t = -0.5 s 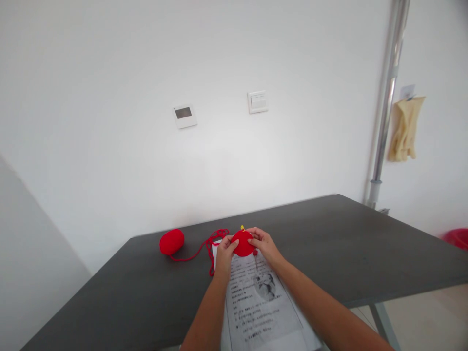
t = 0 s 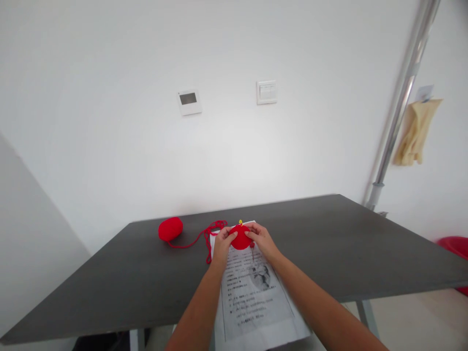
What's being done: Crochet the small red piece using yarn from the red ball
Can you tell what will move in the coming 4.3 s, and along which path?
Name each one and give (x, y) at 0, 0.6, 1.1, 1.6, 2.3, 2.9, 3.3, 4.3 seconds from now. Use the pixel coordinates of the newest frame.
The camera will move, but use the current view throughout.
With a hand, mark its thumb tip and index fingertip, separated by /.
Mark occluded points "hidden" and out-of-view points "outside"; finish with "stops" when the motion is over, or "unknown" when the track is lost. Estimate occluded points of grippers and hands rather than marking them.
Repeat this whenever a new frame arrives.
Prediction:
red-handled crochet hook: hidden hidden hidden (252, 235) (258, 230) (260, 224) (262, 224) (255, 235)
right hand: (245, 233)/(242, 229) (245, 235)/(242, 232) (249, 228)/(246, 232) (254, 239)/(252, 236) (255, 222)/(255, 231) (262, 217)/(262, 223) (263, 217)/(264, 223) (252, 225)/(249, 225)

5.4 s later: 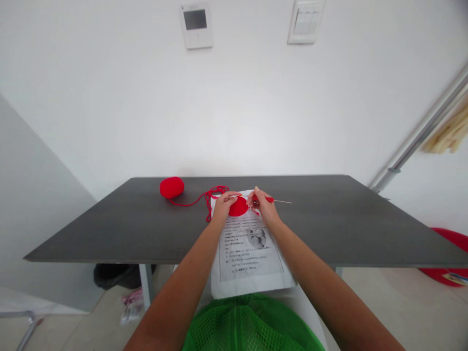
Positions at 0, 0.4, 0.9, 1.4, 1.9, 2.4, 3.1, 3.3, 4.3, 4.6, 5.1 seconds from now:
small red crochet piece: (238, 206) (238, 206) (239, 206) (239, 206) (239, 206) (241, 209) (246, 209) (245, 210) (254, 199) (266, 194) (252, 199)
red-handled crochet hook: (267, 200) (267, 200) (266, 200) (267, 200) (267, 199) (261, 200) (260, 199) (259, 200) (270, 195) (284, 197) (269, 197)
loose red yarn strand: (214, 193) (214, 193) (214, 193) (214, 193) (214, 193) (214, 193) (215, 193) (216, 193) (221, 193) (225, 192) (223, 197)
left hand: (238, 198)/(238, 194) (238, 198)/(239, 195) (239, 199)/(239, 195) (238, 199)/(239, 196) (239, 199)/(239, 196) (241, 199)/(239, 193) (239, 201)/(238, 194) (238, 201)/(236, 196) (234, 199)/(234, 198) (228, 196)/(229, 195) (245, 203)/(244, 207)
right hand: (256, 188)/(250, 200) (256, 188)/(251, 201) (255, 188)/(250, 201) (255, 188)/(250, 201) (255, 189)/(250, 202) (247, 194)/(246, 197) (247, 202)/(247, 193) (246, 203)/(246, 194) (258, 194)/(261, 192) (273, 191)/(277, 190) (259, 191)/(258, 192)

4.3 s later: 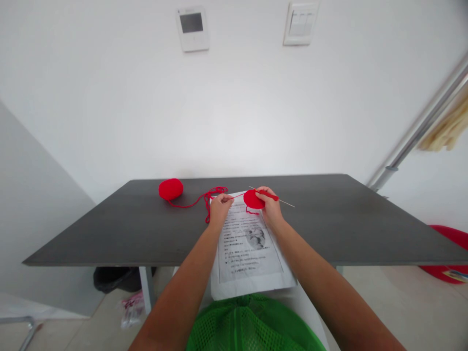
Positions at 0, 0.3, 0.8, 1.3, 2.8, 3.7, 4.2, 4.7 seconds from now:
small red crochet piece: (253, 200) (265, 194) (251, 199) (255, 198) (251, 203) (246, 206) (249, 210) (249, 210)
red-handled crochet hook: (269, 195) (283, 197) (267, 197) (272, 195) (265, 196) (254, 199) hidden hidden
loose red yarn strand: (219, 194) (224, 193) (222, 198) (222, 197) (227, 194) (229, 194) (236, 195) (232, 194)
left hand: (233, 200)/(233, 199) (227, 197)/(227, 196) (244, 203)/(243, 207) (246, 206)/(246, 211) (229, 196)/(231, 194) (231, 195)/(232, 194) (234, 197)/(235, 198) (228, 192)/(228, 195)
right hand: (256, 194)/(260, 192) (272, 191)/(276, 190) (258, 191)/(257, 193) (258, 189)/(259, 191) (253, 195)/(253, 195) (253, 202)/(247, 196) (249, 198)/(247, 200) (259, 198)/(257, 189)

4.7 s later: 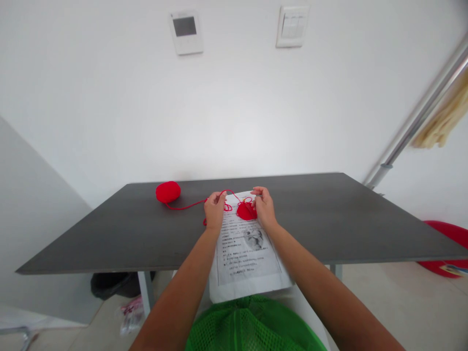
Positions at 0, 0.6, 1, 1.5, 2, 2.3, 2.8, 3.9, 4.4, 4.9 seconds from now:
loose red yarn strand: (230, 195) (236, 200) (236, 193) (232, 199) (236, 200) (239, 195) (234, 199) (239, 193) stops
left hand: (225, 193)/(226, 196) (237, 201)/(237, 204) (224, 194)/(224, 196) (234, 198)/(234, 203) (239, 203)/(240, 205) (232, 199)/(233, 200) (235, 198)/(235, 201) (228, 197)/(230, 196) stops
right hand: (257, 199)/(255, 190) (244, 202)/(240, 201) (262, 192)/(260, 190) (252, 200)/(253, 185) (242, 205)/(238, 204) (255, 195)/(253, 194) (255, 199)/(255, 185) (266, 189)/(261, 188) stops

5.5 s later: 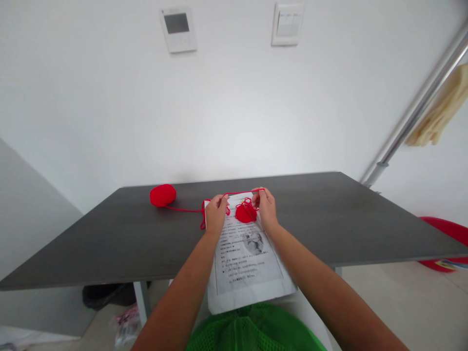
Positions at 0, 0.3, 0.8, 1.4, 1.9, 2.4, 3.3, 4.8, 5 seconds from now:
loose red yarn strand: (237, 193) (236, 195) (235, 193) (239, 194) (239, 194) (233, 199) (236, 199) (233, 203) (234, 204)
left hand: (227, 196)/(230, 199) (226, 197)/(228, 199) (225, 196)/(226, 197) (225, 197)/(227, 201) (224, 197)/(226, 200) (226, 198)/(229, 199) (226, 199)/(227, 201) (232, 207)/(233, 210) (228, 203)/(228, 206)
right hand: (260, 189)/(254, 192) (260, 188)/(254, 196) (259, 187)/(253, 195) (262, 187)/(256, 196) (260, 189)/(254, 197) (259, 189)/(253, 198) (260, 189)/(253, 197) (247, 205)/(248, 207) (247, 213)/(247, 209)

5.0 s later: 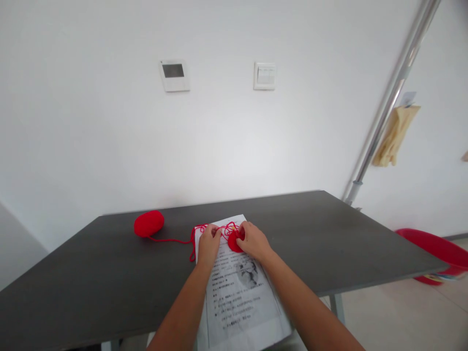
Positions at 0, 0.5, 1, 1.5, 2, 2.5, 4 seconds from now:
small red crochet piece: (235, 242) (236, 240) (234, 240) (234, 239) (232, 241) (231, 242) (225, 243)
loose red yarn strand: (227, 230) (226, 231) (211, 223) (198, 234) stops
left hand: (220, 229)/(221, 232) (225, 234)/(226, 227) (209, 223)/(210, 223) (219, 229)/(218, 218) (229, 231)/(227, 230) (225, 228)/(222, 230) (226, 229)/(224, 230)
right hand: (241, 239)/(240, 235) (242, 236)/(237, 229) (242, 239)/(237, 232) (241, 238)/(236, 230) (239, 235)/(233, 227) (236, 232)/(234, 226) (233, 237)/(233, 230)

